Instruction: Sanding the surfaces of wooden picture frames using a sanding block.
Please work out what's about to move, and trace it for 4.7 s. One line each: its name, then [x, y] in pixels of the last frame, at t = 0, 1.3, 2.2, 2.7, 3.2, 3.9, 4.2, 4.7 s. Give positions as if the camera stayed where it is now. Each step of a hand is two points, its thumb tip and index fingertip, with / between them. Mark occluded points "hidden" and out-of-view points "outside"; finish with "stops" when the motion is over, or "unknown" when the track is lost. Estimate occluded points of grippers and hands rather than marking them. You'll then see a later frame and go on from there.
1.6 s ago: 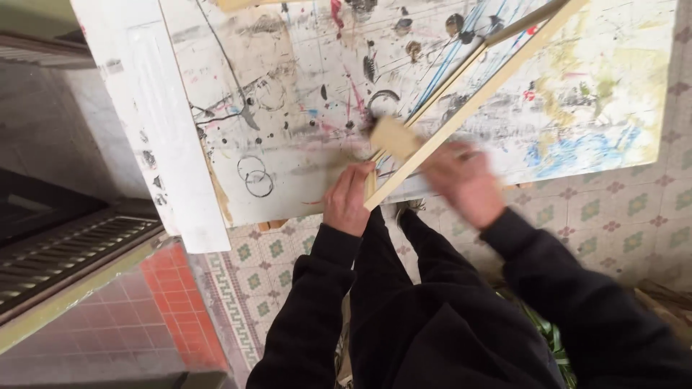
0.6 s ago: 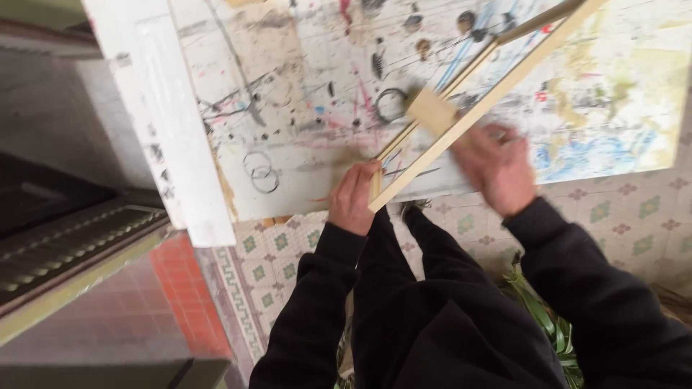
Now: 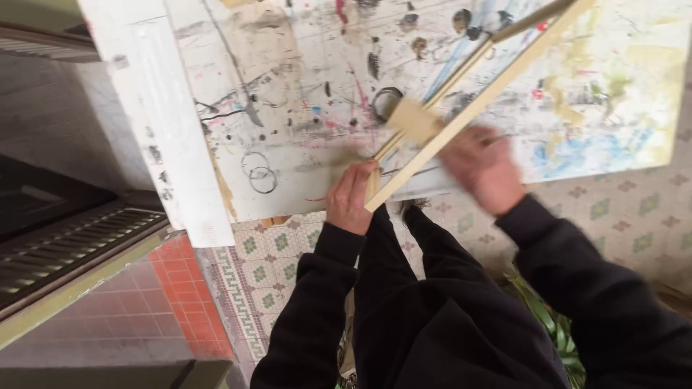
wooden picture frame: [462, 97] [443, 100] [448, 104] [459, 103] [448, 106] [444, 106] [435, 111] [434, 115]
sanding block: [449, 144] [437, 146] [436, 155] [446, 113] [464, 136] [479, 110] [473, 111] [444, 133]
left hand: [375, 180]/[375, 163] [384, 167]/[379, 159] [385, 164]/[381, 155] [390, 164]/[386, 155] [386, 164]/[381, 158] stops
right hand: [445, 157]/[432, 140] [441, 160]/[428, 141] [442, 156]/[427, 134] [444, 147]/[435, 122] [465, 145]/[451, 132] [464, 122]/[450, 104] [473, 113]/[456, 89] [452, 142]/[438, 127]

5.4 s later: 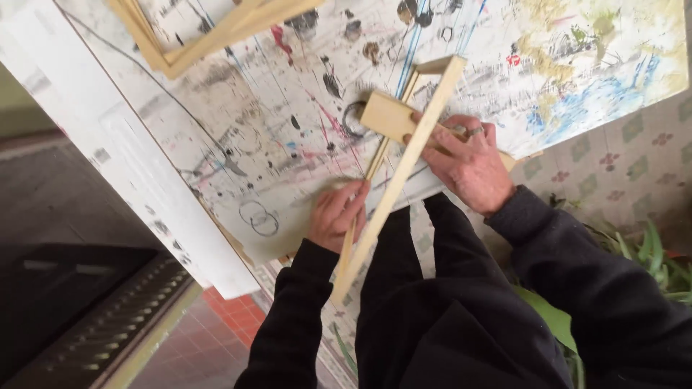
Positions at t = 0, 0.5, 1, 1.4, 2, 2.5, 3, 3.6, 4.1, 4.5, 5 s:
wooden picture frame: [395, 168] [393, 180] [389, 192] [387, 182] [379, 181] [384, 176] [385, 176] [385, 181] [387, 181] [383, 177] [389, 172]
sanding block: [435, 137] [429, 140] [438, 136] [422, 127] [419, 140] [430, 117] [438, 105] [431, 121] [447, 108] [415, 134] [449, 107]
left hand: [360, 207]/[365, 185] [360, 204]/[370, 178] [357, 203]/[369, 178] [360, 202]/[372, 178] [358, 199]/[371, 175] stops
right hand: [435, 165]/[410, 144] [430, 167]/[409, 146] [435, 145]/[408, 131] [421, 154]/[398, 139] [434, 140]/[405, 130] [431, 143]/[402, 127] [435, 140]/[409, 126] [430, 143]/[402, 131] [430, 127]/[410, 113] [418, 149]/[393, 136] [437, 139]/[408, 121]

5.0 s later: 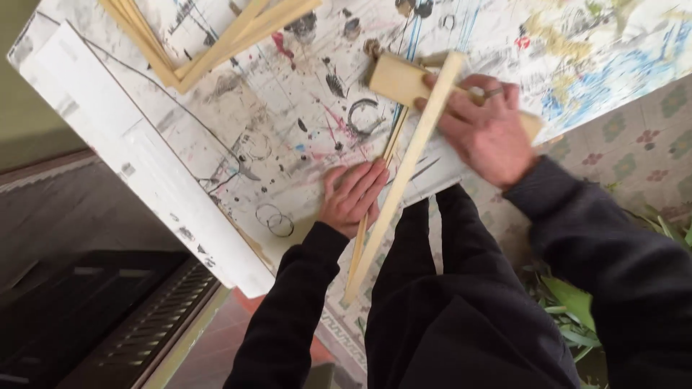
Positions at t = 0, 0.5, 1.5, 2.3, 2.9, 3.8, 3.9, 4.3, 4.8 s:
wooden picture frame: [397, 173] [390, 185] [391, 174] [389, 186] [387, 181] [341, 190] [328, 204] [354, 213] [374, 195]
sanding block: [454, 103] [453, 126] [441, 105] [441, 104] [442, 108] [607, 234] [601, 238] [604, 232] [457, 152]
left hand: [369, 199]/[382, 175] [369, 199]/[379, 174] [369, 201]/[379, 175] [364, 203]/[375, 179] [373, 208]/[379, 179] [393, 308]/[393, 274] [385, 322]/[389, 291] [392, 309]/[394, 279] [360, 234]/[357, 213]
right hand: [444, 136]/[412, 120] [449, 145]/[426, 132] [439, 139]/[412, 124] [428, 131]/[406, 117] [435, 133]/[409, 119] [589, 256]/[604, 236] [582, 264]/[598, 240] [577, 262]/[591, 234] [450, 175]/[429, 152]

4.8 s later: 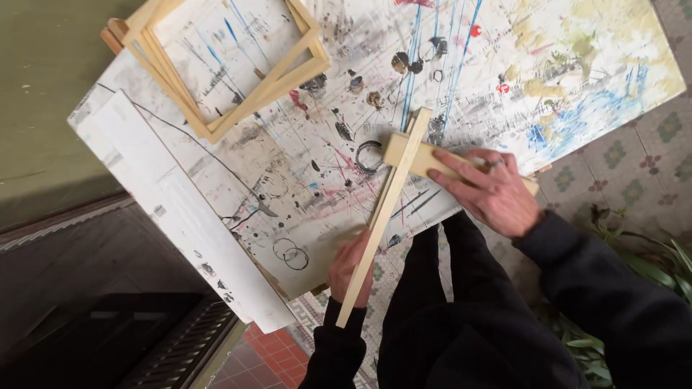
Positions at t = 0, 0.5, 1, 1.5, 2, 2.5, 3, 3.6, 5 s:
wooden picture frame: [384, 213] [382, 221] [383, 220] [381, 223] [379, 223] [387, 215] [388, 203] [399, 203] [340, 176]
sanding block: [458, 171] [424, 148] [430, 157] [432, 151] [433, 160] [442, 154] [437, 150] [420, 203] [425, 163]
left hand: [371, 250]/[368, 230] [374, 240]/[370, 221] [376, 237]/[372, 219] [373, 236]/[369, 218] [373, 236]/[370, 219] [374, 235]/[372, 219] [373, 235]/[370, 219] [379, 247]/[374, 234] [367, 243]/[357, 235]
right hand: [453, 192]/[432, 171] [422, 169]/[402, 151] [432, 177]/[407, 169] [429, 169]/[413, 160] [438, 182]/[412, 169] [438, 175]/[418, 155] [432, 167]/[414, 148] [422, 220]/[397, 203] [428, 171]/[403, 166]

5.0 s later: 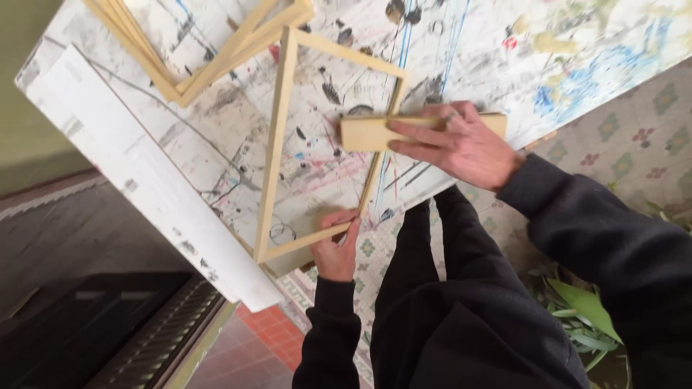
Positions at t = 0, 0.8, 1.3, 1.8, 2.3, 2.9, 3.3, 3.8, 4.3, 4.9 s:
wooden picture frame: [330, 146] [337, 145] [340, 136] [340, 144] [338, 141] [343, 131] [344, 130] [328, 129] [319, 130] [313, 132]
sanding block: [423, 132] [427, 121] [446, 100] [437, 115] [415, 144] [413, 152] [407, 188] [413, 154] [377, 208] [361, 217]
left hand: [358, 218]/[348, 209] [363, 218]/[354, 211] [361, 219]/[352, 211] [360, 216]/[351, 208] [360, 215]/[351, 208] [361, 211]/[353, 204] [358, 208]/[348, 202] [338, 218]/[325, 208] [334, 216]/[319, 210] [329, 215]/[316, 209]
right hand: [426, 142]/[399, 134] [425, 130]/[403, 116] [434, 129]/[413, 118] [431, 143]/[406, 129] [422, 142]/[397, 132] [422, 156]/[400, 138] [415, 201]/[386, 189] [401, 175]/[386, 159] [387, 215]/[360, 201] [374, 227]/[354, 217]

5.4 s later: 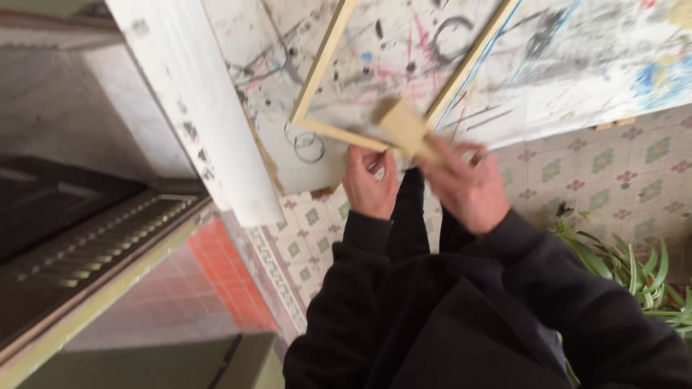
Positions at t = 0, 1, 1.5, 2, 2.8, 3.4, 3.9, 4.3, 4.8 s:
wooden picture frame: [402, 45] [413, 34] [454, 56] [490, 38] [477, 36] [476, 36] [476, 36] [479, 38] [472, 37]
sanding block: [432, 153] [504, 109] [660, 136] [620, 118] [667, 122] [588, 76] [589, 66] [592, 40] [581, 79]
left hand: [391, 149]/[376, 140] [398, 155]/[381, 145] [465, 166]/[452, 158] [517, 158]/[520, 139] [553, 136]/[544, 125] [545, 142]/[542, 132] [543, 140]/[539, 134] [544, 139]/[533, 135] [540, 136]/[532, 130]
right hand: [441, 172]/[428, 150] [495, 134]/[486, 113] [654, 156]/[688, 111] [600, 137]/[628, 96] [670, 135]/outside [554, 85]/[580, 38] [560, 63]/[570, 21] [564, 54]/[575, 12] [560, 88]/[567, 49]

